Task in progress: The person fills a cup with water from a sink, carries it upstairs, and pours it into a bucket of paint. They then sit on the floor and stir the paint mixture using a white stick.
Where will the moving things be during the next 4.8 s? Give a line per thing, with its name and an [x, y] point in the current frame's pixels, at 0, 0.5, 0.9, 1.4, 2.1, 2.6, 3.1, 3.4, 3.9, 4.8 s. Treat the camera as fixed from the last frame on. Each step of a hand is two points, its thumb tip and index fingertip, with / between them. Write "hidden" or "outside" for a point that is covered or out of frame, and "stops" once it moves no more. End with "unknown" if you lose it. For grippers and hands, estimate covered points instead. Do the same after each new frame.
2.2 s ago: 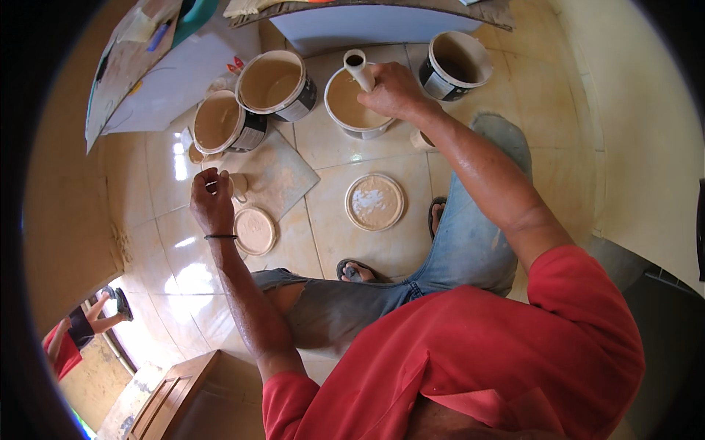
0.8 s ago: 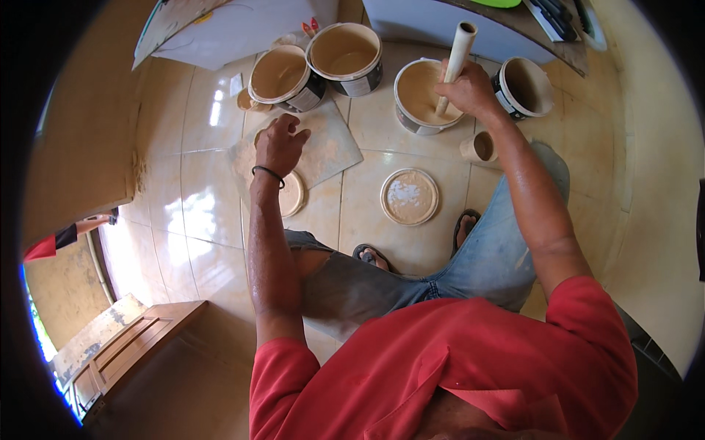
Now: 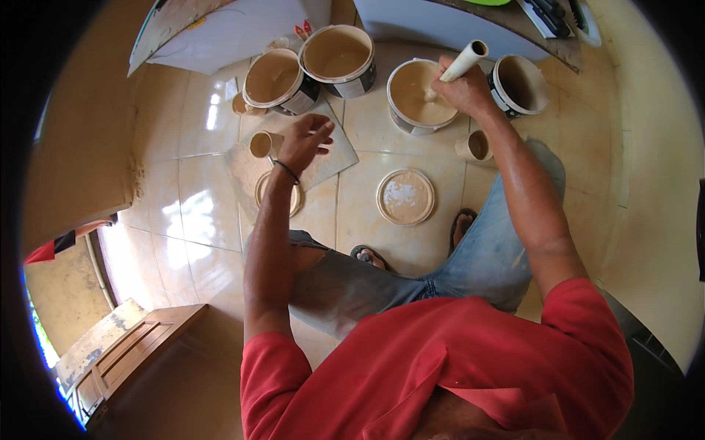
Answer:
left hand: [331, 123]/[329, 123] [356, 145]/[345, 128] [347, 148]/[340, 131] [339, 153]/[333, 134] stops

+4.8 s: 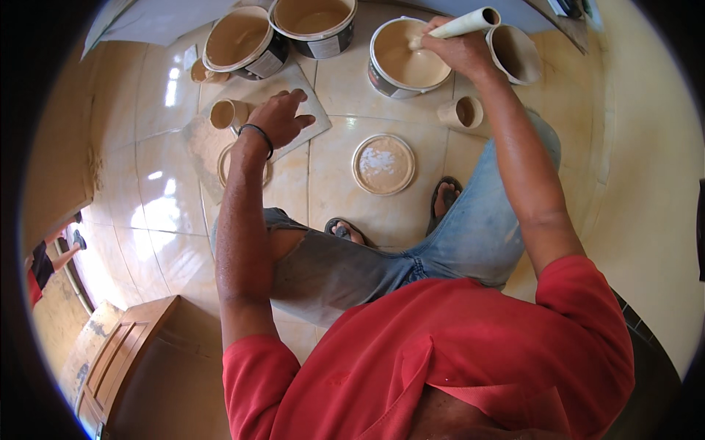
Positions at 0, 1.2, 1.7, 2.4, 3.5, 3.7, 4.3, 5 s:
white plastic stirring pipe: [452, 29] [438, 35] [436, 36] [453, 30] [450, 29] [440, 32] [454, 32] [444, 36]

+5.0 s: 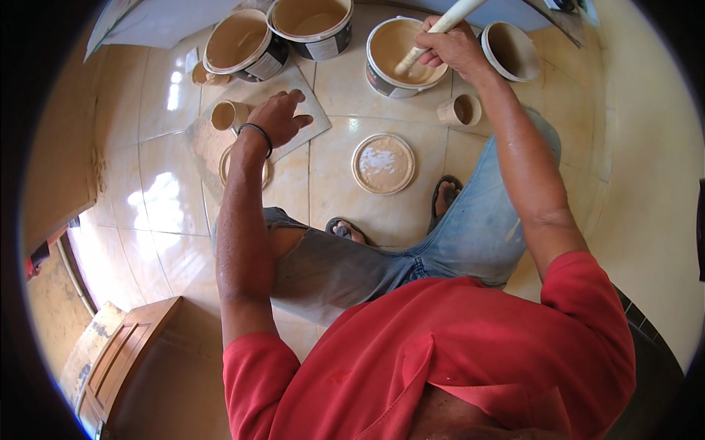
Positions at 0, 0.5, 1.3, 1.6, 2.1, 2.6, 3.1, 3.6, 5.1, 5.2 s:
white plastic stirring pipe: [438, 30] [467, 22] [481, 38] [472, 58] [490, 34] [456, 67] [465, 43] [473, 45] [477, 61] [471, 67]
white-rimmed bucket of beige paint: [407, 57] [407, 57] [407, 57] [407, 57] [403, 59] [403, 78] [397, 78] stops
left hand: [307, 118]/[300, 100] [312, 114]/[306, 96] [354, 67]/[343, 69] [357, 16]/[364, 27] [364, 6]/[377, 29] [334, 62]/[358, 87] [334, 50]/[357, 76] [350, 51]/[366, 75] [357, 53]/[363, 73] [356, 53]/[362, 73]
right hand: [418, 39]/[421, 42] [438, 22]/[437, 23] [450, 16]/[452, 21] [432, 31]/[431, 48] [467, 10]/[458, 21] [425, 40]/[424, 67] [439, 24]/[435, 38] [445, 31]/[441, 39] [468, 40]/[468, 58] [460, 47]/[461, 64]

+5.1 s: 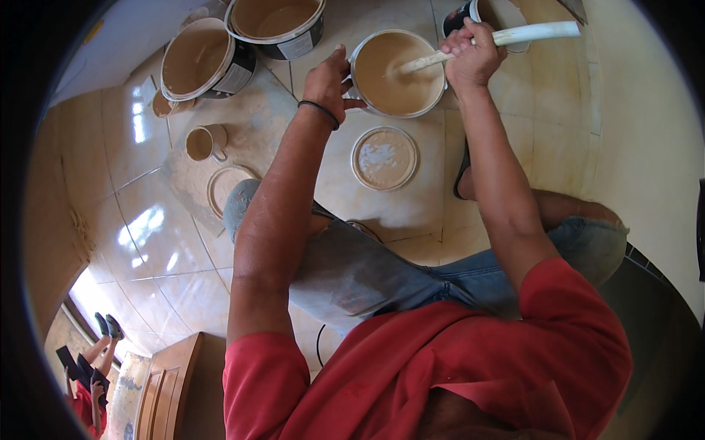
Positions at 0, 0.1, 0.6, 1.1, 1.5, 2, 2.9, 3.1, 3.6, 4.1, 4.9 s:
white plastic stirring pipe: [483, 43] [477, 51] [484, 51] [477, 46] [477, 45] [461, 20] [400, 27] [437, 30] [478, 61] [472, 51] [476, 43]
right hand: [470, 21]/[472, 40] [463, 29]/[465, 48] [466, 30]/[468, 47] [463, 28]/[466, 46] [467, 23]/[466, 42] [432, 2]/[431, 16] outside/[398, 16] [420, 6]/[428, 21] [484, 40]/[482, 57] [449, 32]/[457, 50] [449, 25]/[453, 36]

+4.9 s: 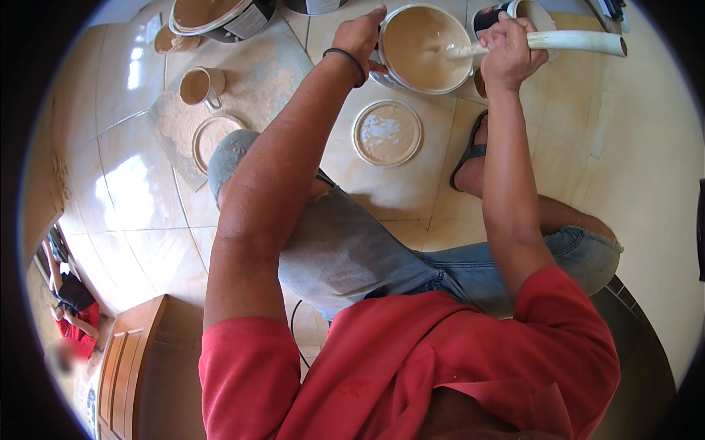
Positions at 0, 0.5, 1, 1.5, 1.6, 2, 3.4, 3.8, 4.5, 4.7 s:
white plastic stirring pipe: [524, 42] [527, 38] [522, 41] [518, 41] [510, 27] [515, 40] [511, 35] [519, 21] [504, 10] [525, 19]
right hand: [503, 17]/[503, 29] [498, 15]/[497, 29] [500, 18]/[502, 35] [498, 18]/[502, 35] [486, 4]/[488, 19] [493, 17]/[497, 33] [479, 16]/[480, 31] [488, 3]/[493, 14] outside outside/[500, 10]

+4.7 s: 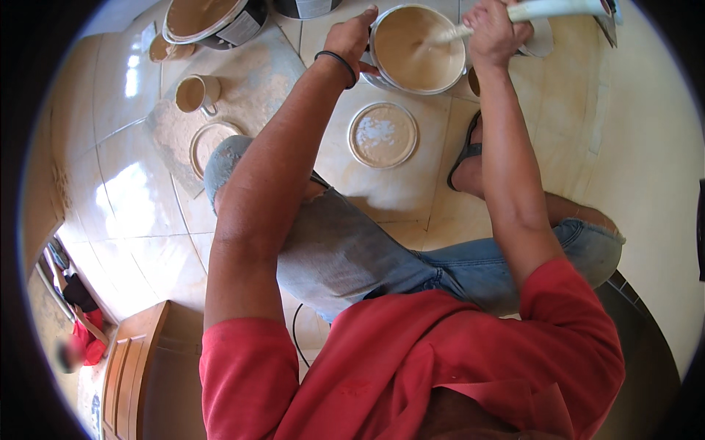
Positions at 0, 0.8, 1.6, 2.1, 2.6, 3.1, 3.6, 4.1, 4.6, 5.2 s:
white plastic stirring pipe: [511, 13] [502, 13] [490, 15] [502, 29] [520, 50] [508, 52] [492, 4] [500, 22] [509, 46] [523, 29]
left hand: [373, 2]/[370, 17] [375, 9]/[370, 23] [380, 7]/[376, 23] [380, 7]/[375, 24] [371, 11]/[368, 26] [370, 10]/[366, 25] [379, 7]/[372, 25] [375, 10]/[371, 26] [346, 8]/[364, 29] [348, 11]/[362, 32]
right hand: outside/[486, 6] outside/[469, 7] outside/[451, 17] [465, 10]/[464, 17] [489, 31]/[487, 26] [474, 34]/[471, 44] outside [485, 5]/[484, 18] [495, 25]/[498, 36] [509, 11]/[507, 24]

